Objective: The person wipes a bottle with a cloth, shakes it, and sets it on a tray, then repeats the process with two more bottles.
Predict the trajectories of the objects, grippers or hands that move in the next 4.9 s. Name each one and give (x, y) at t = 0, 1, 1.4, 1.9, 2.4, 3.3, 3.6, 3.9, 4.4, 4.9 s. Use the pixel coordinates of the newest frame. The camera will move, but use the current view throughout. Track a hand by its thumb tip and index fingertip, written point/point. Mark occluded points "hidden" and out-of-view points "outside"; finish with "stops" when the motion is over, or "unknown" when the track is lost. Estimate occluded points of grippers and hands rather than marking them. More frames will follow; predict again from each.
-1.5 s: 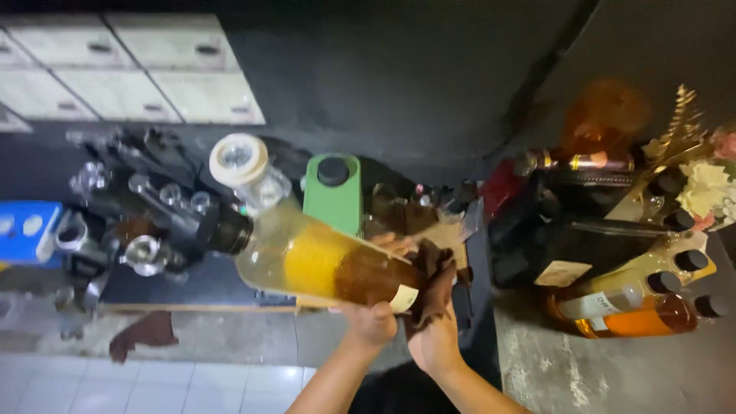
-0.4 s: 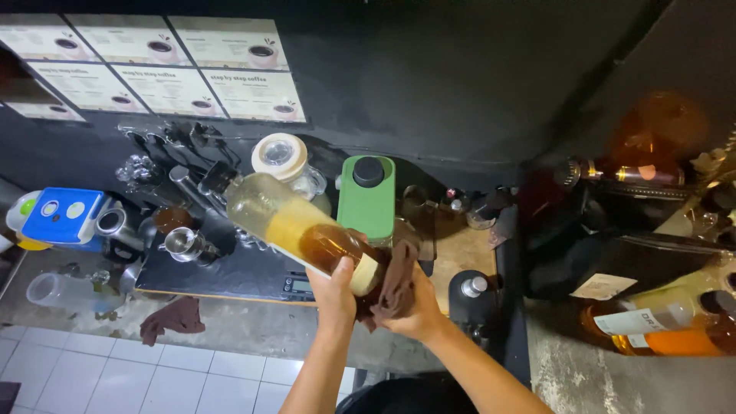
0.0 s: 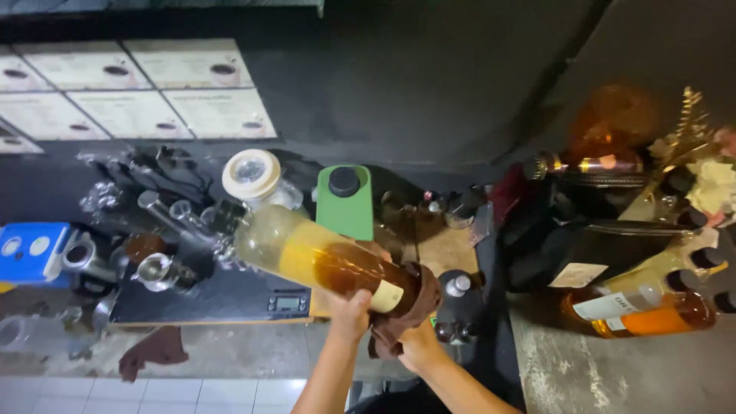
cloudy yellow syrup bottle: (322, 260) (418, 249) (463, 264) (517, 290) (571, 310) (573, 296) (577, 293) (577, 293) (591, 295) (591, 295)
brown cloth: (408, 310) (463, 302) (498, 307) (555, 361) (592, 404) stops
left hand: (365, 291)/(357, 243) (415, 282)/(420, 253) (462, 289)/(452, 257) (538, 322)/(511, 279) (587, 335)/(554, 296) (562, 346)/(542, 301) (560, 344)/(540, 299) (558, 343)/(542, 297) (451, 340)/(449, 320) (439, 334)/(425, 308)
right hand: (385, 313)/(381, 289) (452, 319)/(464, 292) (495, 322)/(513, 294) (570, 384)/(586, 355) (563, 368)/(579, 349) (559, 325)/(566, 318) (556, 324)/(564, 316) (557, 325)/(567, 319) (464, 344)/(465, 336) (434, 339)/(444, 329)

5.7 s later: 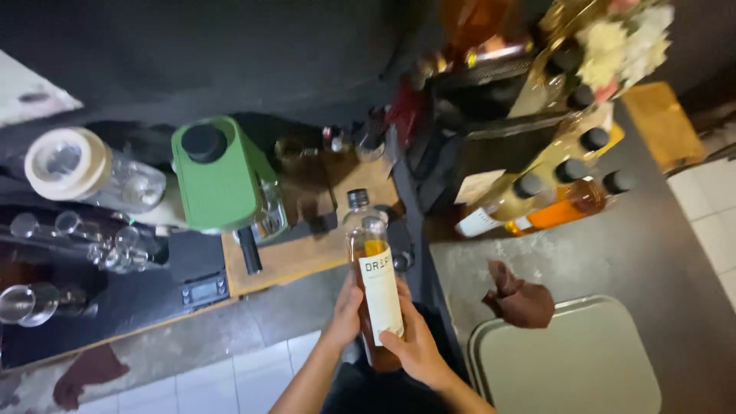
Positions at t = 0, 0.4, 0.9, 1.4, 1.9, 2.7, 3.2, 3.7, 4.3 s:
amber DRiPP syrup bottle: (375, 285) (390, 250) (397, 199) (401, 196) (439, 229) (429, 217) (439, 196) (421, 190) (408, 212)
brown cloth: (520, 299) (504, 299) (377, 270) (381, 322) (445, 147) (443, 146) (416, 278) (413, 235) (415, 143)
left hand: (354, 288)/(372, 255) (358, 240)/(418, 245) (363, 226)/(393, 190) (355, 207)/(422, 196) (403, 201)/(457, 214) (400, 218)/(436, 181) (399, 190)/(441, 164) (396, 176)/(448, 193) (381, 190)/(416, 172)
right hand: (381, 334)/(379, 293) (500, 328)/(514, 295) (386, 307)/(372, 280) (387, 322)/(375, 309) (459, 159)/(474, 130) (459, 163)/(466, 138) (441, 273)/(424, 263) (419, 267)/(413, 240) (425, 198)/(424, 136)

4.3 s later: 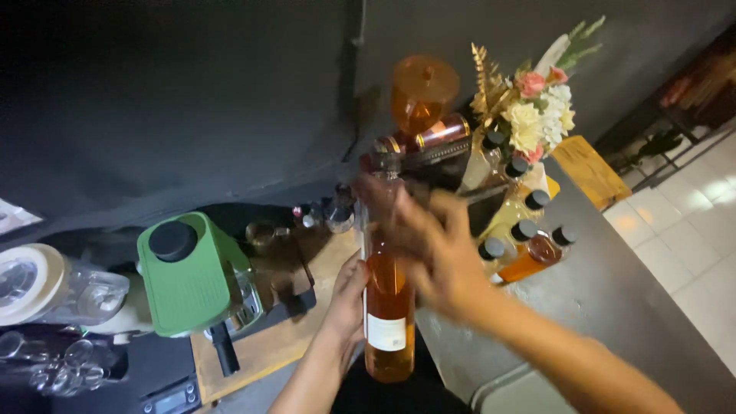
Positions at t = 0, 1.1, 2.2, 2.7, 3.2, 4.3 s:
amber DRiPP syrup bottle: (389, 276) (393, 278) (415, 280) (408, 296) (415, 307) (481, 336)
brown cloth: (385, 213) (406, 220) (468, 213) (425, 264) (425, 270) (508, 333)
left hand: (363, 260)/(390, 239) (416, 285)/(390, 223) (420, 311)/(400, 248) (421, 315)/(401, 246) (426, 329)/(422, 272) (503, 355)/(500, 315)
right hand: (403, 265)/(395, 215) (412, 256)/(384, 223) (473, 187)/(494, 191) (432, 316)/(414, 249) (438, 274)/(446, 238) (512, 337)/(528, 322)

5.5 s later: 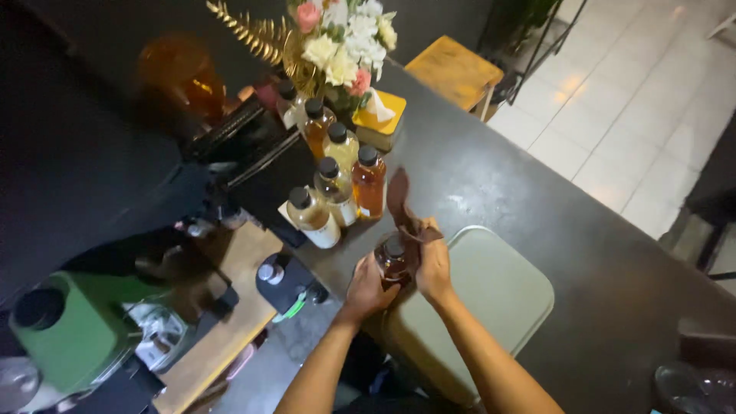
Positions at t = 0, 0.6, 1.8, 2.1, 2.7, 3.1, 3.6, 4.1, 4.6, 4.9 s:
amber DRiPP syrup bottle: (393, 260) (377, 271) (375, 272) (348, 262) (298, 329) (308, 333) (301, 341) (319, 353) (315, 322) (320, 335)
brown cloth: (407, 219) (411, 267) (444, 311) (415, 284) (415, 288) (418, 275) (405, 298) (424, 321) (407, 309) (404, 327)
left hand: (398, 286)/(379, 247) (396, 292)/(384, 267) (398, 291)/(374, 262) (370, 271)/(372, 253) (341, 325)/(301, 277) (364, 336)/(319, 286) (351, 353)/(321, 286) (359, 363)/(313, 301) (353, 350)/(335, 284) (368, 364)/(346, 293)
right hand: (423, 242)/(410, 240) (417, 261)/(410, 256) (440, 317)/(445, 297) (434, 292)/(422, 274) (430, 319)/(399, 302) (436, 307)/(411, 303) (429, 277)/(397, 276) (435, 326)/(419, 300) (417, 292)/(388, 279) (420, 283)/(380, 281)

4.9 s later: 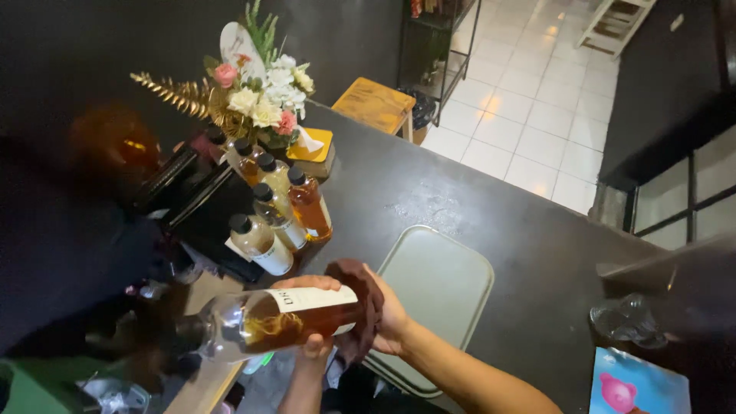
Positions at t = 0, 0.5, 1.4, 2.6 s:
amber DRiPP syrup bottle: (274, 319) (340, 293) (350, 283) (351, 286)
brown cloth: (360, 308) (373, 283) (336, 261) hidden
left hand: (320, 336)/(297, 280) (370, 308)/(329, 274) (369, 303)/(333, 271) (365, 311)/(327, 281)
right hand: (368, 265)/(334, 271) (371, 298)/(358, 307) (358, 287)/(343, 243) (341, 314)/(348, 273)

